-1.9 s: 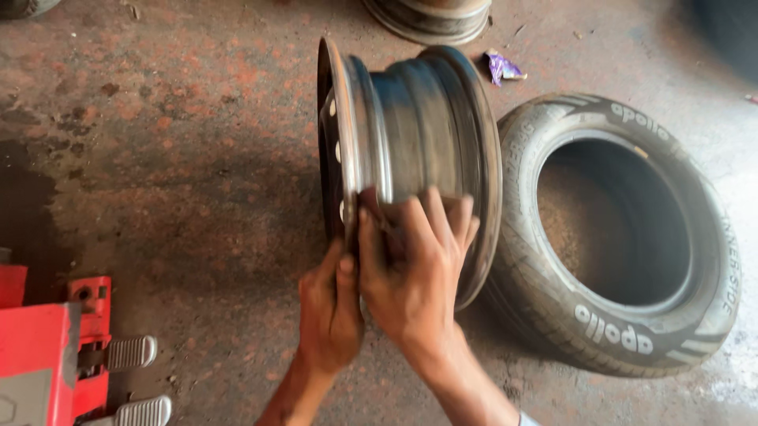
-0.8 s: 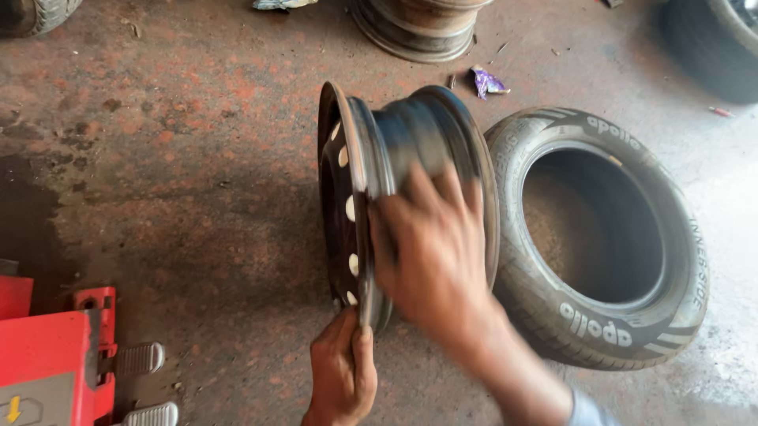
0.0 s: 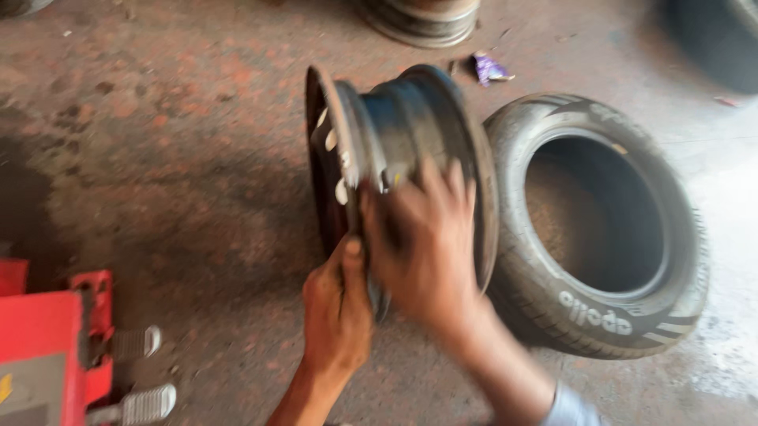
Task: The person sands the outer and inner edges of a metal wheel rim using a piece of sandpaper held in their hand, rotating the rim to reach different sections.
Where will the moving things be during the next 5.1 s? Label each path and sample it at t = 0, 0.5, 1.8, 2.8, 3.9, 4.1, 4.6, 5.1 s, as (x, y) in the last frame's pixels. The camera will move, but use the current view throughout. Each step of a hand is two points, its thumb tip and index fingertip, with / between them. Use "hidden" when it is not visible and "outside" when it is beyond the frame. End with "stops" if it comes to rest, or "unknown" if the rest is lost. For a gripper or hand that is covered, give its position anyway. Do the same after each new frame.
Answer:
steel wheel rim: (400, 187) (408, 192) (393, 164) (409, 181) (416, 175) (413, 167) (410, 164) (418, 165)
folded reddish-brown sandpaper: (381, 211) (369, 109) (370, 200) (370, 103) (369, 60) (379, 89) (388, 176) (382, 55)
left hand: (349, 239)/(379, 249) (358, 250)/(371, 288) (340, 210)/(364, 247) (358, 207)/(370, 257) (363, 264)/(376, 294) (355, 237)/(369, 273) (355, 202)/(374, 242) (356, 252)/(368, 287)
right hand: (372, 206)/(383, 199) (354, 103)/(370, 84) (366, 200)/(368, 179) (371, 118)/(380, 120) (357, 54)/(367, 38) (369, 77)/(393, 94) (377, 169)/(386, 165) (365, 55)/(381, 44)

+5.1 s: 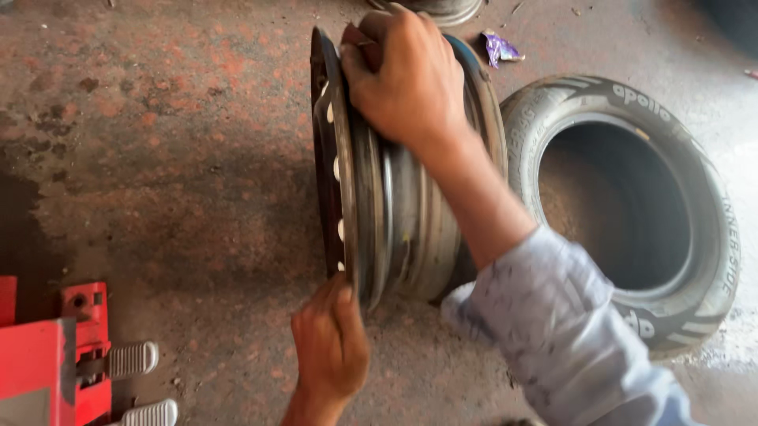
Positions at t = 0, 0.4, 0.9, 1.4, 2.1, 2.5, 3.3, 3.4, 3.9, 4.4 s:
steel wheel rim: (407, 172) (409, 195) (406, 175) (406, 166) (399, 172) (397, 171) (398, 169) (403, 172) (394, 175) (413, 237)
folded reddish-brown sandpaper: (365, 50) (369, 101) (404, 141) (402, 217) (400, 228) (388, 162) (390, 181) (389, 117) (385, 250) (431, 253)
left hand: (341, 271)/(355, 303) (344, 230)/(362, 291) (343, 189)/(366, 241) (340, 166)/(359, 236) (336, 166)/(360, 231) (334, 167)/(365, 223) (334, 168)/(365, 211) (341, 168)/(362, 224) (335, 157)/(363, 205) (395, 296)/(415, 259)
right hand: (346, 51)/(364, 37) (359, 102)/(374, 98) (411, 165)/(420, 163) (394, 201)/(409, 205) (392, 229)/(393, 215) (375, 156)/(385, 168) (374, 163)/(393, 178) (374, 116)/(392, 119) (374, 243)/(384, 234) (460, 249)/(435, 237)

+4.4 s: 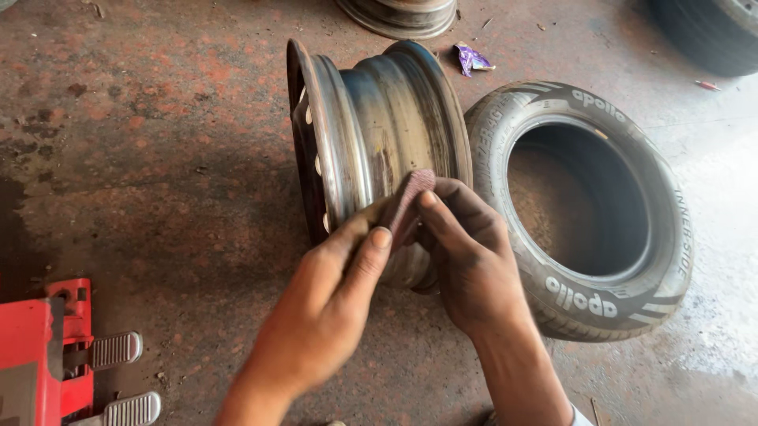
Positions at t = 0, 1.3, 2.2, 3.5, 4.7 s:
steel wheel rim: (379, 160) (379, 160) (379, 160) (347, 85) (347, 123)
folded reddish-brown sandpaper: (409, 204) (433, 226) (409, 187) (343, 58) (357, 112)
left hand: (375, 236)/(395, 213) (412, 256)/(409, 202) (401, 240)/(405, 232) (330, 140)/(332, 118) (320, 145)/(335, 132)
right hand: (433, 199)/(412, 192) (445, 221)/(483, 171) (423, 173)/(419, 148) (337, 48)/(343, 34) (345, 97)/(356, 73)

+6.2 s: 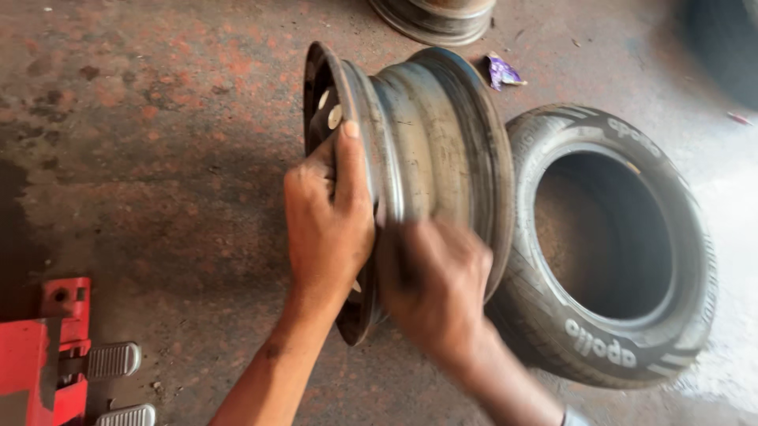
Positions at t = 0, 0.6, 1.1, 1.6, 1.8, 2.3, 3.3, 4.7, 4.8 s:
steel wheel rim: (407, 183) (408, 187) (408, 157) (418, 212) (417, 207) (424, 204) (416, 158) (421, 176) (421, 173)
folded reddish-brown sandpaper: (398, 251) (390, 134) (364, 11) (394, 122) (410, 190) (391, 106) hidden (401, 185) (397, 129)
left hand: (350, 126)/(372, 155) (349, 118)/(369, 163) (366, 270)/(377, 284) (361, 205)/(384, 224) (360, 207)/(390, 229) (365, 180)/(389, 208) (362, 269)/(374, 286) (351, 142)/(371, 200) (349, 143)/(372, 200)
right hand: (387, 209)/(395, 195) (380, 129)/(393, 125) (350, 16)/outside (376, 108)/(389, 89) (391, 178)/(397, 180) (384, 115)/(399, 112) unknown

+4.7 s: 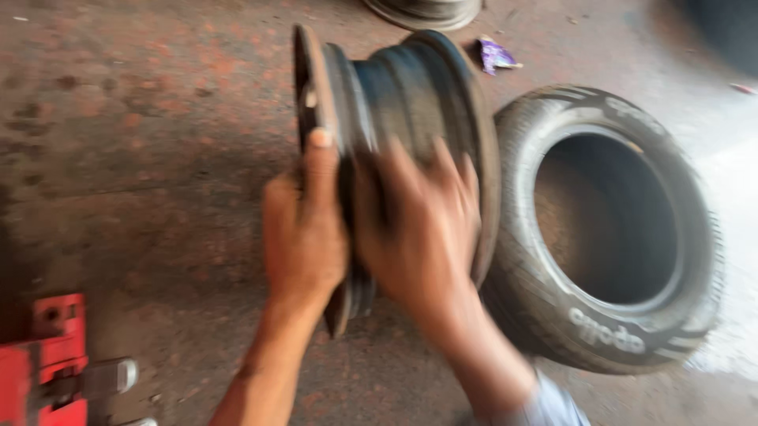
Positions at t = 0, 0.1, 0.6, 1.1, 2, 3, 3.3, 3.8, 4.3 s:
steel wheel rim: (396, 168) (396, 165) (395, 165) (391, 175) (399, 186) (383, 162) (392, 164) (381, 172) (378, 207)
folded reddish-brown sandpaper: (374, 178) (367, 120) (372, 209) (357, 87) (378, 187) (364, 214) (344, 36) (333, 39) (328, 112)
left hand: (318, 134)/(346, 195) (315, 135)/(347, 194) (320, 131)/(351, 193) (323, 130)/(355, 194) (334, 204)/(355, 246) (321, 149)/(311, 97) (335, 218)/(317, 164) (339, 274)/(324, 230) (317, 200)/(307, 154)
right hand: (364, 180)/(367, 164) (360, 151)/(361, 138) (371, 185)/(365, 173) (365, 107)/(367, 98) (363, 162)/(363, 145) (360, 176)/(359, 151) (345, 39)/(347, 22) (328, 33)/(327, 26) (325, 120)/(327, 112)

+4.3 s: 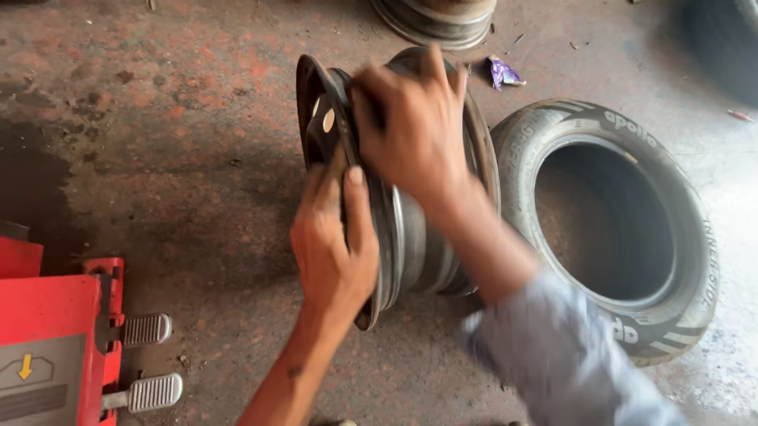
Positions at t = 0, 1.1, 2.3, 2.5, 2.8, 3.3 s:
steel wheel rim: (400, 183) (397, 142) (393, 138) (390, 131) (390, 140) (396, 216)
folded reddish-brown sandpaper: (367, 99) (365, 70) (390, 107) (399, 198) (404, 242) (410, 348)
left hand: (352, 174)/(344, 139) (349, 138)/(327, 88) (348, 147)/(363, 169) (346, 126)/(359, 146) (349, 123)/(359, 136) (305, 206)/(329, 208)
right hand: (361, 111)/(363, 105) (358, 73)/(361, 63) (389, 116)/(387, 101) (388, 188)/(388, 164) (407, 262)/(400, 232) (495, 255)/(479, 257)

